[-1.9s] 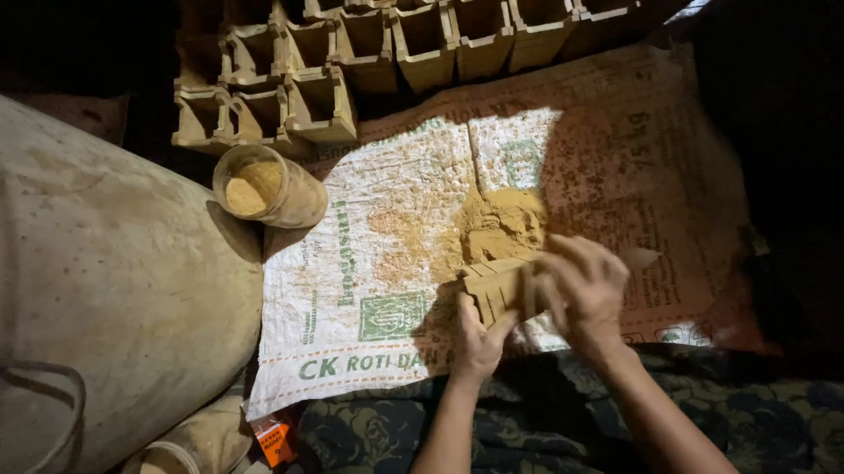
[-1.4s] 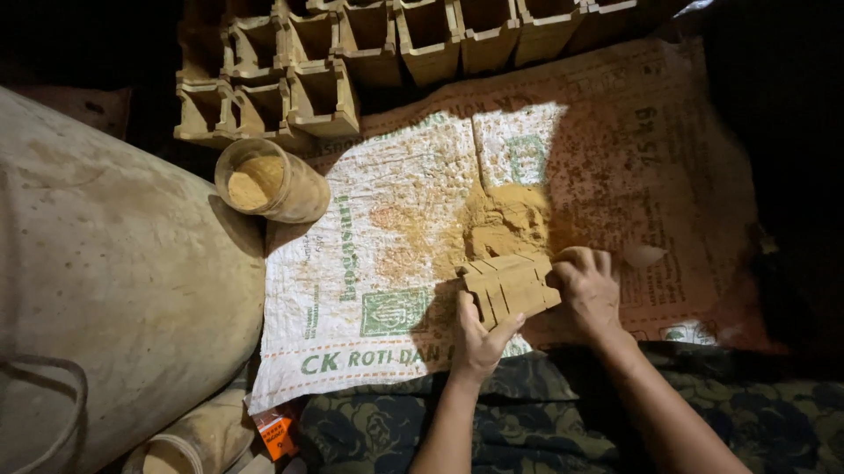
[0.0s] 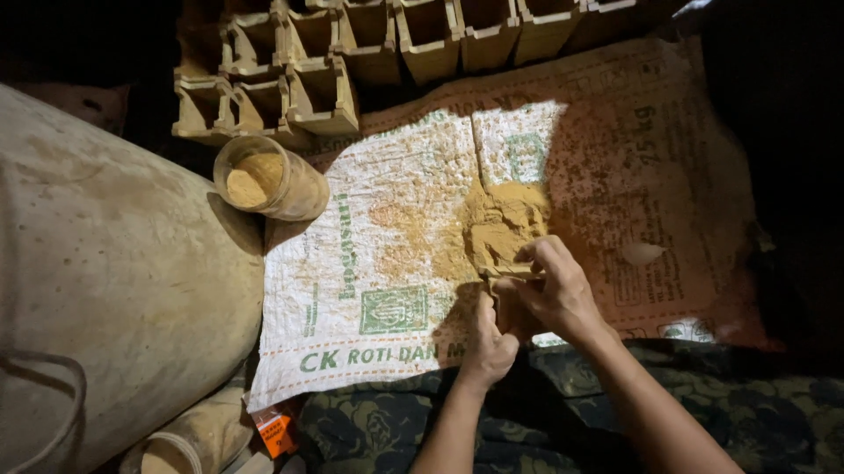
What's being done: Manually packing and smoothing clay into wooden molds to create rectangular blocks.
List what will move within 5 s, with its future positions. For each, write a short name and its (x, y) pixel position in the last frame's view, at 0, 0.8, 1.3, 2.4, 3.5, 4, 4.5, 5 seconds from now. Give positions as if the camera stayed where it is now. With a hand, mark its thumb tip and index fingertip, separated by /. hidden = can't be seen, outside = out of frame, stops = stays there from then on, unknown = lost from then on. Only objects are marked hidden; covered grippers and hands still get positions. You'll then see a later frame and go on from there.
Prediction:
left hand: (515, 340)/(497, 277) (528, 318)/(484, 284) (514, 328)/(500, 301) (512, 307)/(501, 281) (523, 305)/(495, 274) (530, 313)/(479, 279) (515, 330)/(506, 294) (510, 334)/(486, 288)
right hand: (509, 282)/(514, 261) (564, 279)/(562, 268) (515, 287)/(518, 288) (501, 316)/(499, 280) (497, 319)/(485, 301) (559, 283)/(562, 279) (525, 297)/(518, 287) (512, 287)/(513, 264)

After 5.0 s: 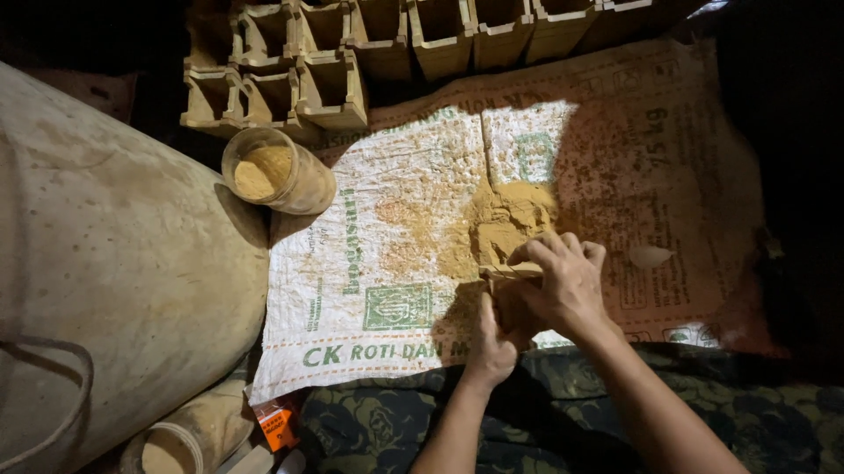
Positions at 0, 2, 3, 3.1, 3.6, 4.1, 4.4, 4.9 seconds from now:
small white glue bottle: (650, 257) (644, 269) (546, 322) (537, 320) (564, 299) (526, 314) (521, 314) (518, 317)
left hand: (515, 334)/(491, 288) (531, 320)/(471, 289) (527, 316)/(491, 278) (526, 316)/(482, 285) (528, 315)/(506, 284) (528, 317)/(512, 298) (521, 320)/(508, 309) (523, 309)/(514, 288)
right hand: (518, 287)/(520, 264) (619, 278)/(636, 282) (549, 313)/(539, 301) (542, 313)/(536, 304) (564, 315)/(566, 282) (525, 320)/(531, 302) (520, 321)/(525, 299) (517, 318)/(521, 304)

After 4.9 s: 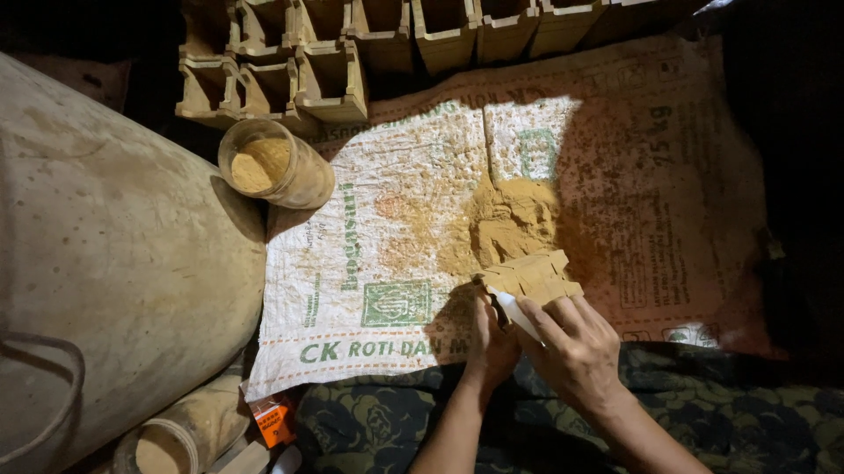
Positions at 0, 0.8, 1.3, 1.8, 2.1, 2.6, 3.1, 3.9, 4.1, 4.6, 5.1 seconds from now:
small white glue bottle: (517, 313) (516, 314) (515, 314) (516, 314) (518, 313) (530, 311) (541, 306) (554, 303) (559, 302) (570, 300) (581, 297)
left hand: (522, 305)/(512, 284) (524, 308)/(509, 275) (524, 312)/(512, 288) (525, 312)/(513, 293) (517, 309)/(509, 305) (533, 318)/(511, 295) (537, 318)/(511, 301) (541, 316)/(512, 290) (539, 316)/(505, 286) (528, 318)/(491, 295) (536, 315)/(516, 289)
right hand: (515, 315)/(520, 301) (513, 315)/(518, 303) (508, 318)/(516, 304) (511, 319)/(516, 304) (514, 320)/(521, 303) (526, 314)/(531, 300) (530, 306)/(542, 296) (550, 300)/(556, 292) (554, 297)/(561, 290) (566, 294)/(570, 287) (574, 285)/(578, 283)

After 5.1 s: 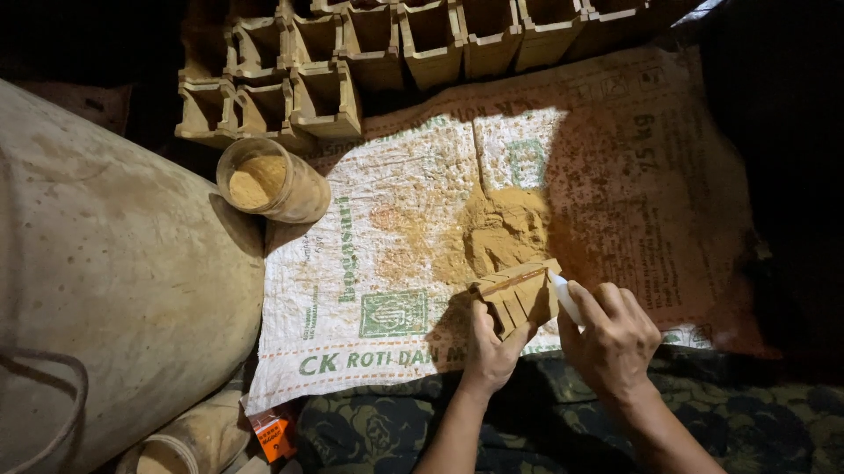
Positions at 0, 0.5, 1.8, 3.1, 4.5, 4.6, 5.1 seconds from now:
grooved wooden box mold: (518, 296) (523, 295) (419, 245) (459, 259) (491, 248) stops
small white glue bottle: (568, 299) (586, 289) (626, 276) stops
left hand: (530, 319)/(509, 295) (533, 322)/(507, 298) (439, 280)/(437, 271) (447, 280)/(426, 260) (480, 282)/(459, 261) stops
right hand: (564, 289)/(569, 287) (578, 282)/(590, 276) (667, 298)/(699, 256) (549, 275)/(550, 262) (538, 266)/(543, 251) stops

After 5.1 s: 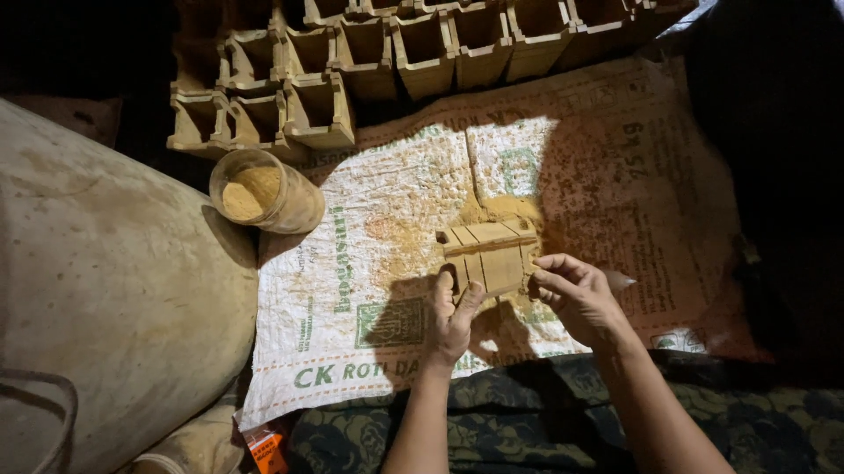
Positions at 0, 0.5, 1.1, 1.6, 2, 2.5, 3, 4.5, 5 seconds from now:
left hand: (478, 291)/(454, 272) (481, 291)/(456, 271) (484, 287)/(452, 272) (474, 282)/(443, 270) (464, 276)/(442, 263) (458, 277)/(442, 262) (450, 285)/(440, 258) (457, 285)/(456, 261) (453, 282)/(456, 258)
right hand: (534, 275)/(538, 264) (534, 278)/(539, 265) (517, 295)/(546, 259) (510, 301)/(506, 280) (546, 286)/(540, 278) (527, 278)/(528, 281) (494, 307)/(485, 289) (496, 301)/(491, 296) (480, 323)/(481, 298)

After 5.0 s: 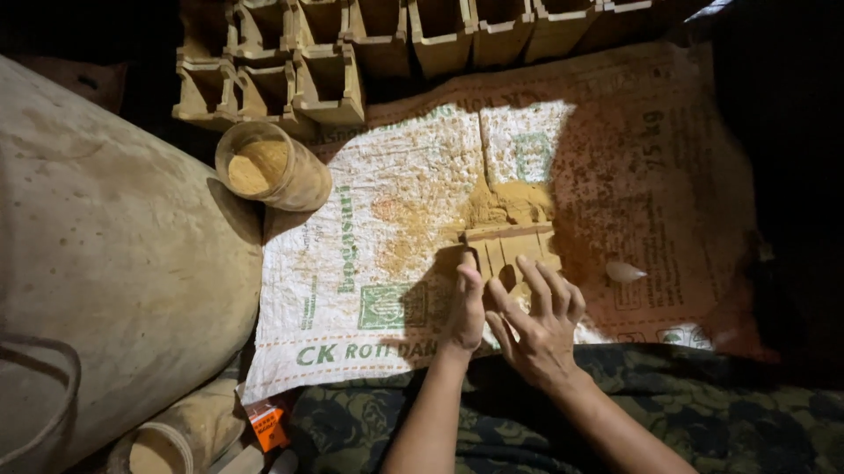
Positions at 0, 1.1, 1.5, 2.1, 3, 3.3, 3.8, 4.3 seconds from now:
grooved wooden box mold: (509, 254) (497, 250) (502, 256) (505, 252) (506, 250) (512, 253) (508, 251) (476, 237)
left hand: (462, 266)/(465, 242) (458, 272)/(457, 249) (466, 276)/(464, 254) (457, 270)/(461, 249) (461, 263)/(469, 247) (468, 264)/(477, 248) (466, 262)/(485, 232) (417, 252)/(432, 230)
right hand: (488, 309)/(491, 283) (533, 282)/(548, 267) (530, 285)/(543, 261) (503, 300)/(505, 271) (560, 274)/(564, 277) (505, 287)/(509, 288) (508, 268)/(519, 266) (546, 275)/(542, 265)

